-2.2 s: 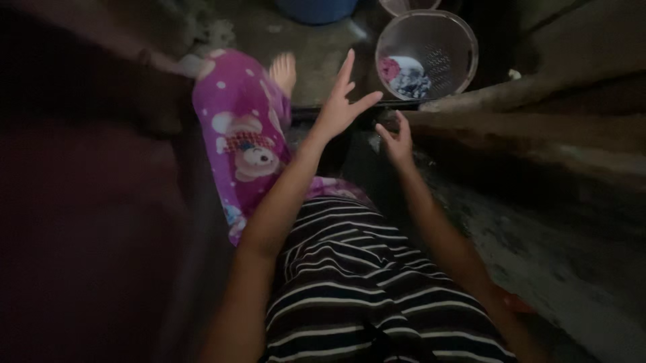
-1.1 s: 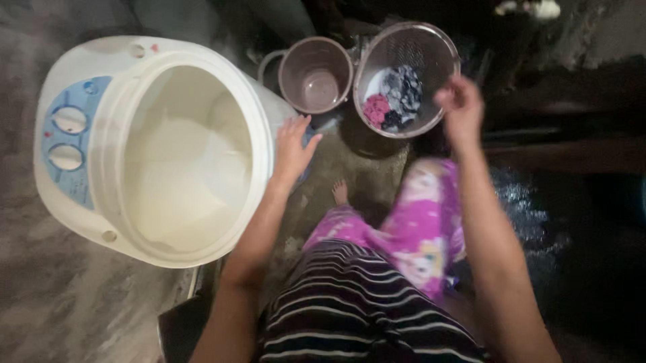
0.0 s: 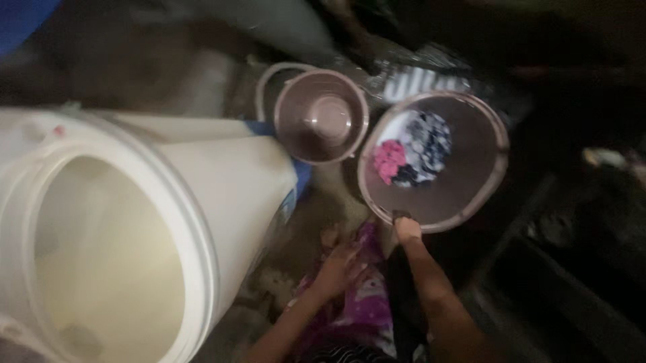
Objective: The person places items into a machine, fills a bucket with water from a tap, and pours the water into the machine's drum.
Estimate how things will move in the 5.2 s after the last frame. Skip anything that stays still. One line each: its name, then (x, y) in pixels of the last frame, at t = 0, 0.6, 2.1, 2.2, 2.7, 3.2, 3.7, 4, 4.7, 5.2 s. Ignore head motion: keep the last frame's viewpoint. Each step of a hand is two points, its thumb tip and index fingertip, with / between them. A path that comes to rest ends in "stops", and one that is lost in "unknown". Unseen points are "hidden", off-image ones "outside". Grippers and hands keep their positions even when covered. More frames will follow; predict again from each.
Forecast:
perforated laundry basket with clothes: (433, 161) (419, 194) outside outside outside outside outside hidden hidden hidden
pinkish-brown plastic bucket: (321, 117) (321, 117) (321, 117) (321, 117) (321, 117) (321, 117) (321, 117) (321, 117) (321, 117) (329, 132)
left hand: (363, 265)/(360, 248) (318, 283)/(315, 263) outside/(434, 345) (401, 342)/(404, 312) (368, 312)/(367, 286) (365, 324)/(365, 297) (393, 332)/(398, 300) (392, 306)/(384, 276) (344, 271)/(341, 264) (336, 257)/(338, 259)
right hand: (395, 224)/(396, 219) (394, 233)/(395, 229) outside outside outside outside (428, 313)/(429, 305) (424, 295)/(426, 283) (375, 183)/(380, 175) (370, 163)/(380, 161)

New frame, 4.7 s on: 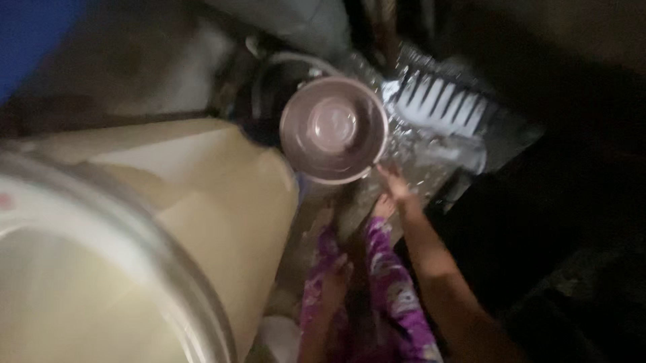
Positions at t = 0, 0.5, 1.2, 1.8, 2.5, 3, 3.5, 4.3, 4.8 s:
pinkish-brown plastic bucket: (333, 130) (327, 113) (551, 238) (635, 217) (610, 226) (596, 217) (591, 210) outside outside
metal tap handle: (620, 104) (620, 104) (620, 104) (602, 125) (639, 118) (643, 132) outside outside outside
left hand: (351, 267)/(346, 258) (342, 252)/(342, 253) (402, 200)/(400, 181) (452, 181)/(446, 162) (447, 196)/(439, 181) (446, 199)/(436, 186) (447, 191)/(435, 179) (457, 184)/(450, 170) (454, 175)/(430, 158)
right hand: (378, 169)/(382, 160) (370, 147)/(380, 145) (523, 238)/(516, 231) outside outside outside outside (565, 245)/(551, 236) (559, 244)/(549, 238)

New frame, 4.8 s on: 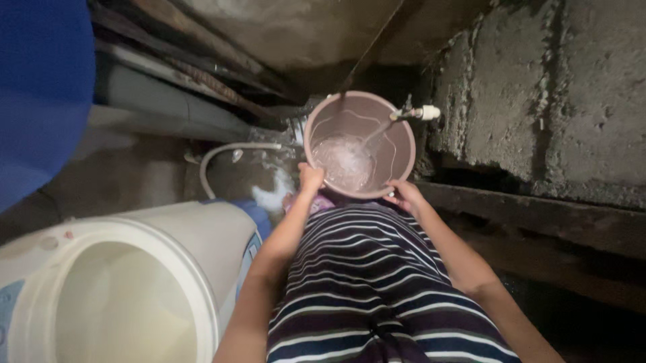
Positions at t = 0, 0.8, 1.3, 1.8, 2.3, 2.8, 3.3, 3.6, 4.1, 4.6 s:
left hand: (321, 169)/(308, 166) (322, 182)/(317, 182) (323, 176)/(320, 177) (324, 178)/(321, 178) (325, 174)/(321, 175) (324, 169)/(320, 174) (324, 169)/(321, 173) (320, 168)/(319, 167) stops
right hand: (386, 180)/(383, 180) (385, 182)/(383, 189) (387, 180)/(384, 186) (390, 179)/(384, 184) (390, 181)/(385, 184) (386, 171)/(382, 176) (381, 167)/(380, 168) stops

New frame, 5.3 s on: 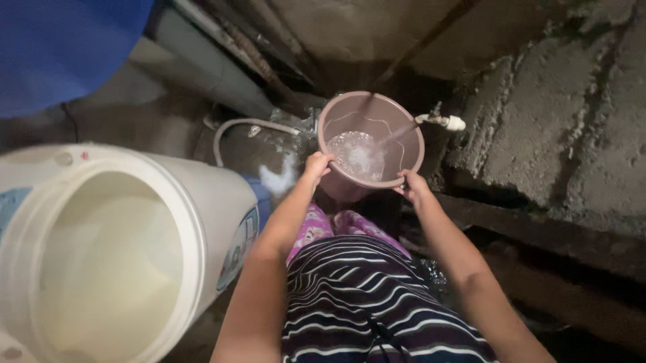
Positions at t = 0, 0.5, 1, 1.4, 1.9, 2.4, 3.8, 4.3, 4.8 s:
pinkish-brown plastic bucket: (368, 143) (368, 151) (366, 148) (296, 162) (225, 156) (201, 154) (363, 156) (377, 147) (375, 145)
left hand: (335, 155)/(333, 154) (336, 163)/(334, 162) (331, 159)/(330, 160) (271, 207)/(273, 206) (221, 177)/(207, 172) (214, 184)/(215, 178) (323, 161)/(319, 160) (339, 159)/(334, 154) (339, 157)/(336, 154)
right hand: (395, 169)/(395, 170) (395, 174)/(395, 175) (394, 171)/(393, 174) (336, 173)/(331, 172) (205, 202)/(214, 202) (73, 250)/(92, 242) (397, 172)/(417, 161) (397, 186)/(401, 182) (396, 180)/(393, 181)

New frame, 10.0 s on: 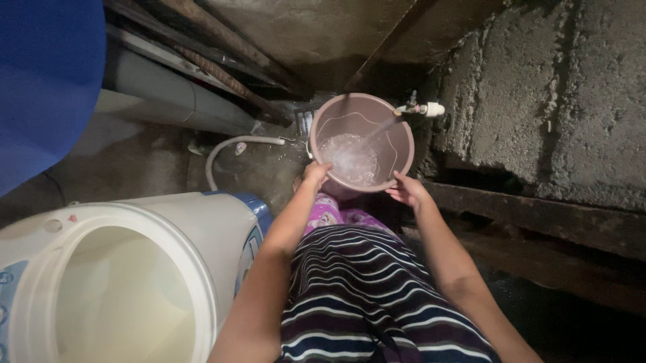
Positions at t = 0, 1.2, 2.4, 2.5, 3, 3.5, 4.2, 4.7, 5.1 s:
pinkish-brown plastic bucket: (361, 143) (362, 144) (360, 148) (360, 149) (361, 148) (361, 150) (355, 158) (286, 204) (182, 253)
left hand: (333, 164)/(330, 158) (335, 164)/(333, 159) (333, 167)/(330, 161) (332, 168)/(330, 161) (331, 167)/(329, 162) (329, 167)/(328, 165) (322, 160)/(316, 160) (261, 239)/(262, 246) (158, 236)/(146, 218)
right hand: (393, 169)/(388, 176) (392, 170)/(386, 178) (388, 179)/(383, 184) (389, 179)/(383, 184) (389, 179)/(382, 184) (387, 176)/(380, 186) (384, 176)/(384, 184) (301, 222)/(310, 224) (184, 297)/(185, 284)

